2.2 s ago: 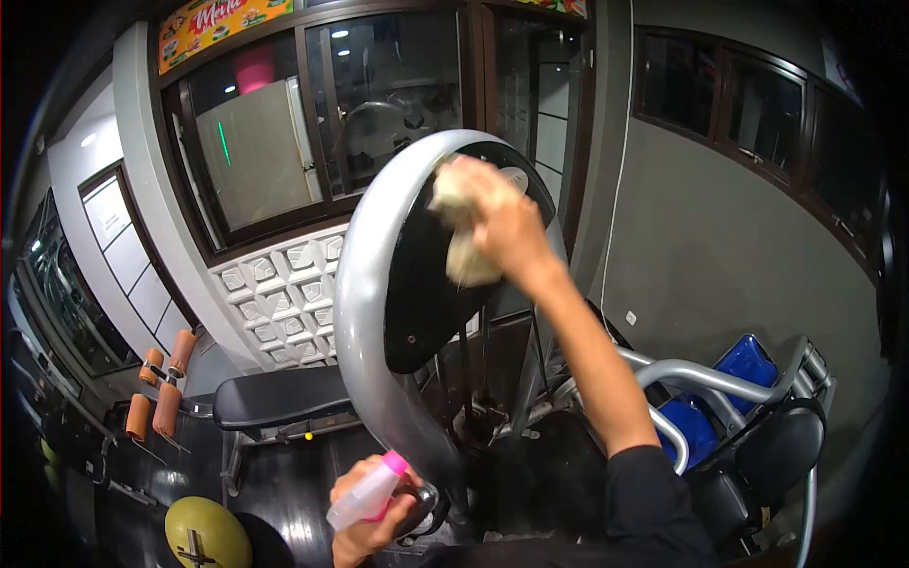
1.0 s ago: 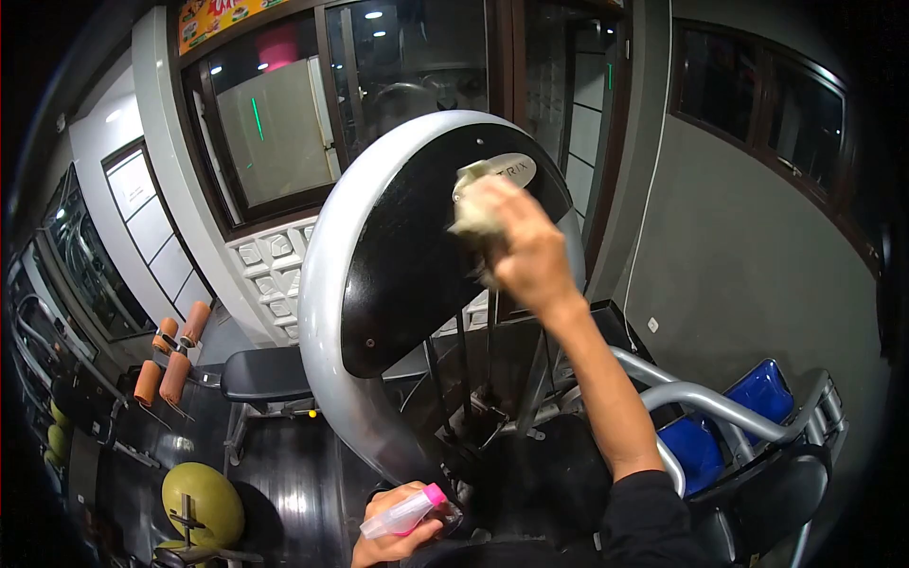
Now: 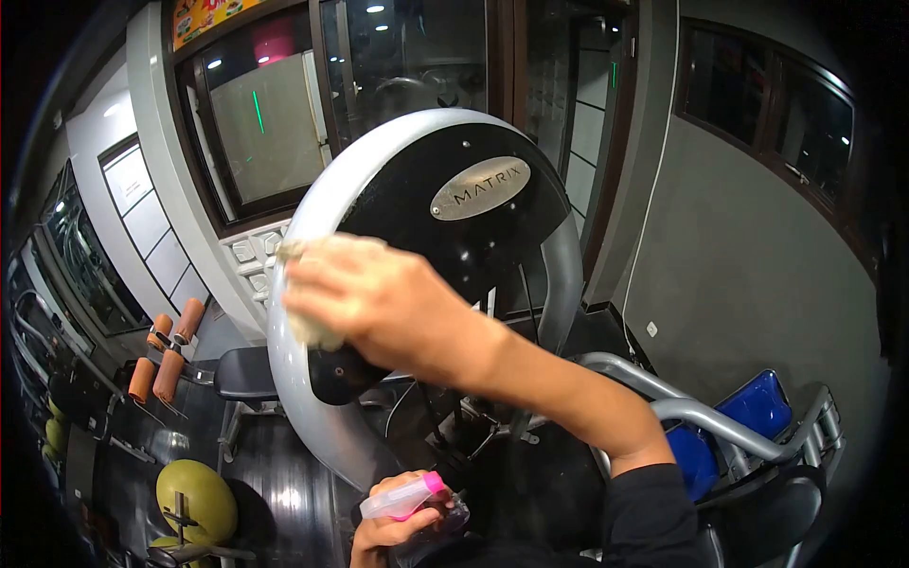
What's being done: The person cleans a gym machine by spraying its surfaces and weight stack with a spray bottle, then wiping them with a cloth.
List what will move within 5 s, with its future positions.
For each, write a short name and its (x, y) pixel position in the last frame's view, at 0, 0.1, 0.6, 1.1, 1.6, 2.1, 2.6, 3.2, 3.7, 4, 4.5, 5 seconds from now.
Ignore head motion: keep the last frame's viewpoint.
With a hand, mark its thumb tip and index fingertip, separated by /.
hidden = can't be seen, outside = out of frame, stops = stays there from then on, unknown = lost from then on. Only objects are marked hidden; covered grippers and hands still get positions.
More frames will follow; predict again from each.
clear spray bottle with pink nozzle: (419, 506) (420, 502) (416, 489) (405, 485) (407, 489) (405, 488) (408, 485) (405, 501) (347, 566) (335, 554) outside outside
beige cleaning cloth: (315, 288) (319, 268) (311, 303) (558, 185) (465, 160) (560, 191) (391, 319) (458, 281) (331, 451) (415, 503) (346, 460) (354, 534)
left hand: (439, 512)/(442, 494) (440, 512)/(439, 487) (435, 493)/(436, 472) (421, 492)/(422, 472) (417, 498)/(418, 482) (417, 494)/(423, 475) (420, 493)/(424, 476) (423, 515)/(428, 499) outside/(369, 566) (344, 565)/(344, 547) outside outside
right hand: (344, 288)/(321, 268) (355, 264)/(339, 248) (346, 317)/(320, 297) (556, 173)/(552, 160) (494, 181)/(462, 140) (559, 181)/(553, 159) (426, 330)/(395, 315) (466, 308)/(454, 276) (347, 476)/(313, 463) (425, 522)/(406, 506) (362, 480)/(332, 466) (375, 544)/(343, 528)

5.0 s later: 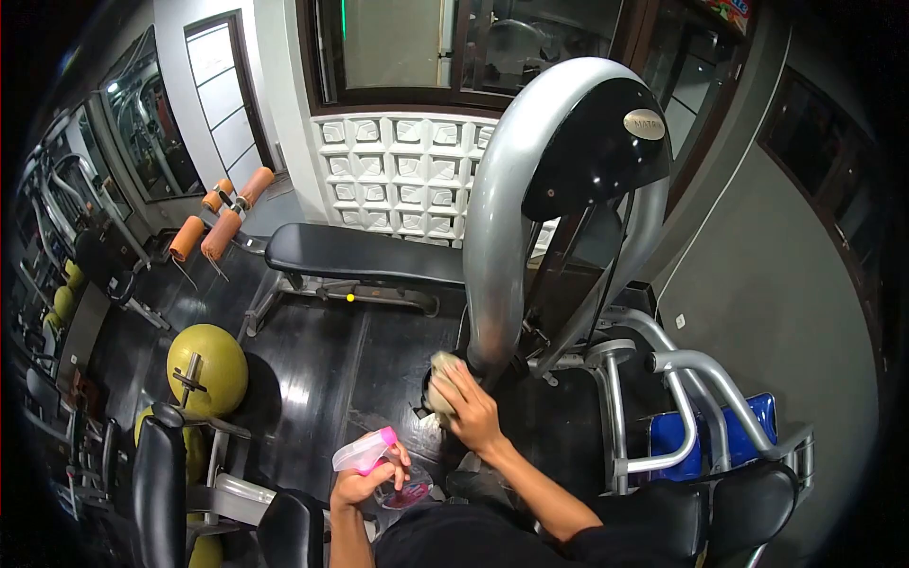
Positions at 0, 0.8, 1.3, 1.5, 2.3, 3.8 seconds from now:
clear spray bottle with pink nozzle: (381, 464) (380, 503) (396, 503) (410, 502) (461, 464) (428, 455)
beige cleaning cloth: (442, 386) (484, 354) (499, 376) (495, 390) (509, 326) (507, 267)
left hand: (393, 470)/(394, 452) (394, 505)/(397, 492) (408, 509)/(411, 493) (424, 506)/(426, 490) (473, 468)/(474, 449) (448, 455)/(446, 441)
right hand: (455, 403)/(438, 376) (495, 369)/(496, 333) (493, 384)/(506, 358) (496, 385)/(512, 366) (512, 343)/(514, 312) (521, 310)/(509, 261)

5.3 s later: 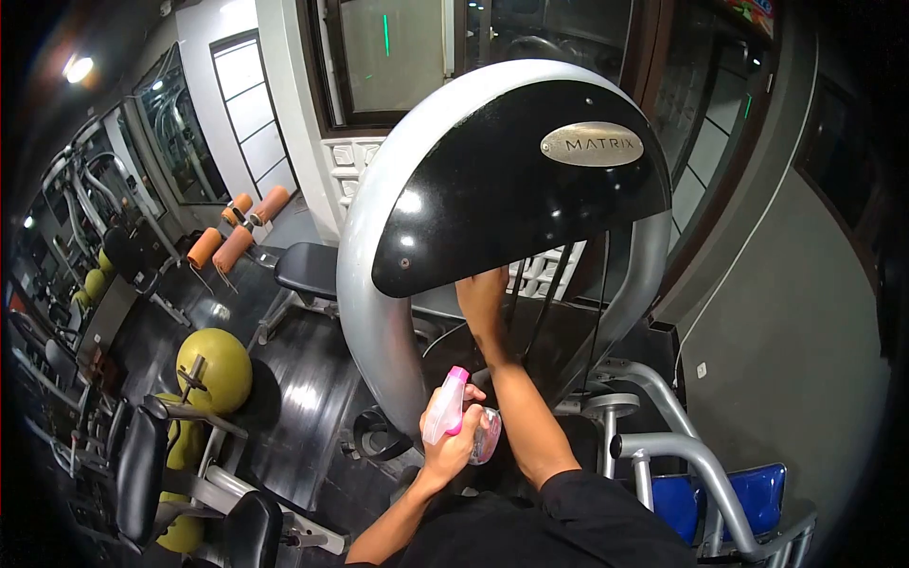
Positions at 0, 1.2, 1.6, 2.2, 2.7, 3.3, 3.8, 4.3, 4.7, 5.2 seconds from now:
clear spray bottle with pink nozzle: (459, 415) (451, 427) (445, 433) (449, 432) (438, 433) (439, 435) (459, 425) (463, 424) (468, 411) (477, 405)
beige cleaning cloth: hidden (474, 350) (473, 337) (472, 312) hidden hidden (472, 328) (560, 308) (556, 296) (551, 282)
left hand: (477, 405)/(470, 391) (469, 422)/(465, 410) (462, 431)/(457, 415) (465, 431)/(462, 416) (457, 430)/(452, 417) (459, 432)/(456, 417) (479, 424)/(477, 410) (483, 425)/(482, 412) (488, 412)/(487, 399) (498, 408)/(496, 395)
right hand: (464, 260)/(480, 236) (471, 342)/(480, 323) (479, 240)/(485, 222) (472, 308)/(492, 285) (462, 276)/(487, 245) (469, 255)/(478, 237) (469, 327)/(483, 310) (556, 311)/(572, 298) (565, 235)/(580, 221) (550, 270)/(566, 259)

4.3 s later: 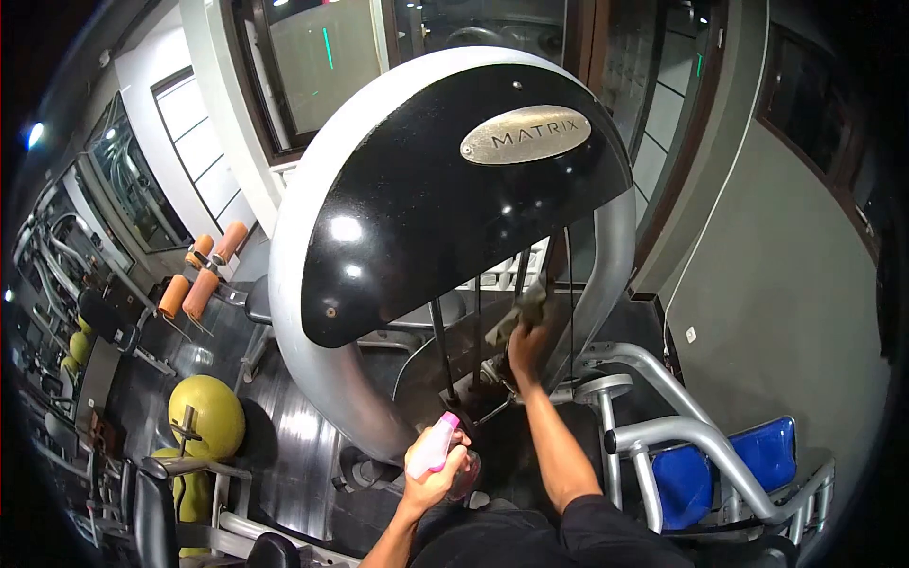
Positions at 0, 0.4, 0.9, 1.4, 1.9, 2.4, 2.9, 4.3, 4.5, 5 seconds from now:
clear spray bottle with pink nozzle: (440, 452) (444, 437) (452, 430) (454, 437) (454, 454) (431, 472) (431, 484) (436, 482) (433, 486) (428, 488)
beige cleaning cloth: (528, 308) (522, 296) (515, 282) (529, 325) (509, 263) (498, 301) (489, 331) (496, 423) (448, 412) (465, 464)
left hand: (462, 450)/(457, 436) (465, 435)/(461, 421) (475, 429)/(471, 416) (477, 436)/(473, 421) (476, 454)/(474, 440) (453, 469)/(449, 457) (452, 482)/(450, 471) (447, 483)/(440, 476) (446, 485)/(439, 479) (441, 488)/(434, 481)
right hand: (525, 313)/(539, 296) (521, 232)/(535, 214) (512, 270)/(527, 255) (526, 325)/(537, 310) (509, 273)/(529, 236) (491, 254)/(491, 236) (492, 334)/(506, 305) (501, 437)/(503, 411) (464, 428)/(448, 408) (487, 468)/(461, 456)

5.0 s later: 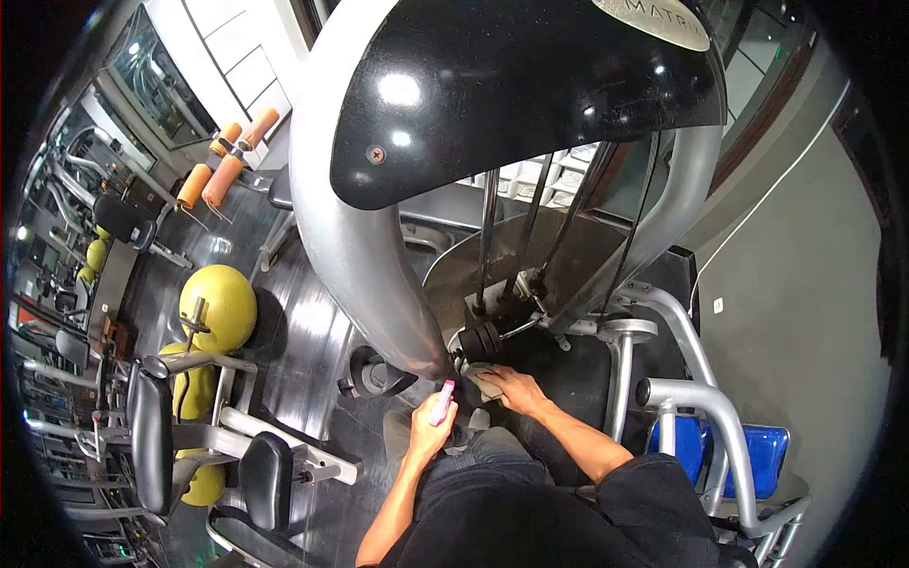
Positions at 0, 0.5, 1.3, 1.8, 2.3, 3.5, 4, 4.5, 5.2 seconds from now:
clear spray bottle with pink nozzle: (442, 403) (441, 407) (453, 407) (463, 398) (494, 381) (488, 384) (485, 390) (486, 382) (577, 346)
beige cleaning cloth: (483, 381) (473, 351) (478, 367) (490, 355) (535, 337) (532, 306) (502, 346) (515, 345) (592, 299)
left hand: (456, 405)/(449, 396) (457, 408)/(451, 398) (467, 409)/(462, 400) (478, 400)/(474, 390) (506, 385)/(501, 376) (504, 390)/(498, 381) (500, 395)/(496, 384) (511, 394)/(499, 355) (606, 362)/(604, 334)
right hand: (504, 390)/(481, 371) (487, 372)/(468, 353) (494, 379)/(476, 361) (507, 376)/(492, 352) (541, 350)/(544, 327) (532, 302)/(533, 293) (512, 348)/(512, 331) (518, 353)/(526, 334) (594, 304)/(567, 315)

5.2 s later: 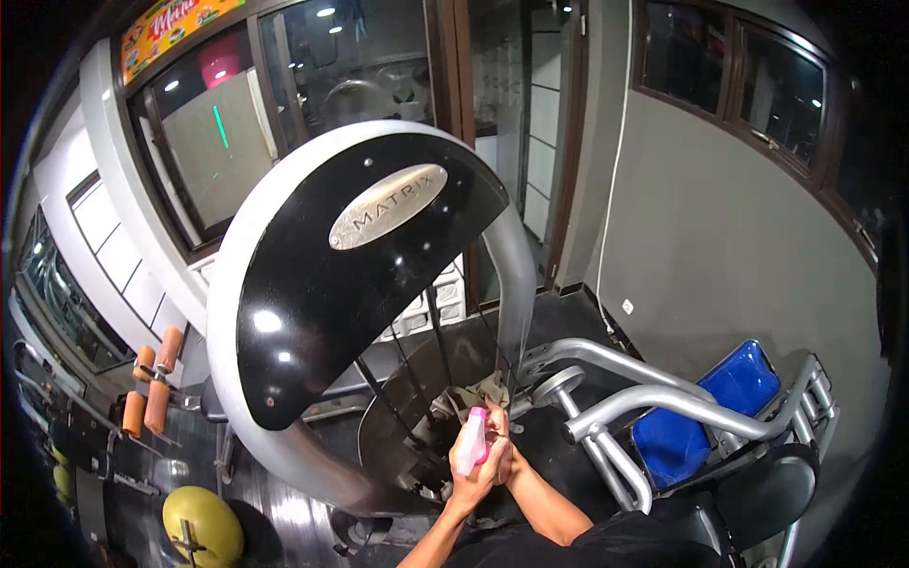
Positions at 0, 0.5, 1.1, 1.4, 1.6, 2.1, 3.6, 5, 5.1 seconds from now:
clear spray bottle with pink nozzle: (473, 442) (471, 358) (465, 335) (455, 348) (448, 349) (450, 355) (457, 377) (462, 433) (460, 433)
beige cleaning cloth: (486, 395) (530, 383) (536, 246) (503, 250) (512, 254) (516, 281) (504, 272) (536, 238) (528, 226)
left hand: (501, 439)/(489, 422) (492, 350)/(484, 339) (484, 324)/(477, 320) (474, 342)/(467, 337) (468, 342)/(462, 338) (468, 347)/(462, 342) (477, 368)/(470, 362) (486, 437)/(481, 414) (483, 436)/(477, 414)
right hand: (489, 398)/(474, 417) (527, 391)/(536, 370) (526, 270)/(545, 240) (509, 273)/(510, 241) (514, 272)/(522, 246) (516, 297)/(517, 270) (516, 288)/(508, 280) (548, 252)/(553, 222) (537, 246)/(547, 218)

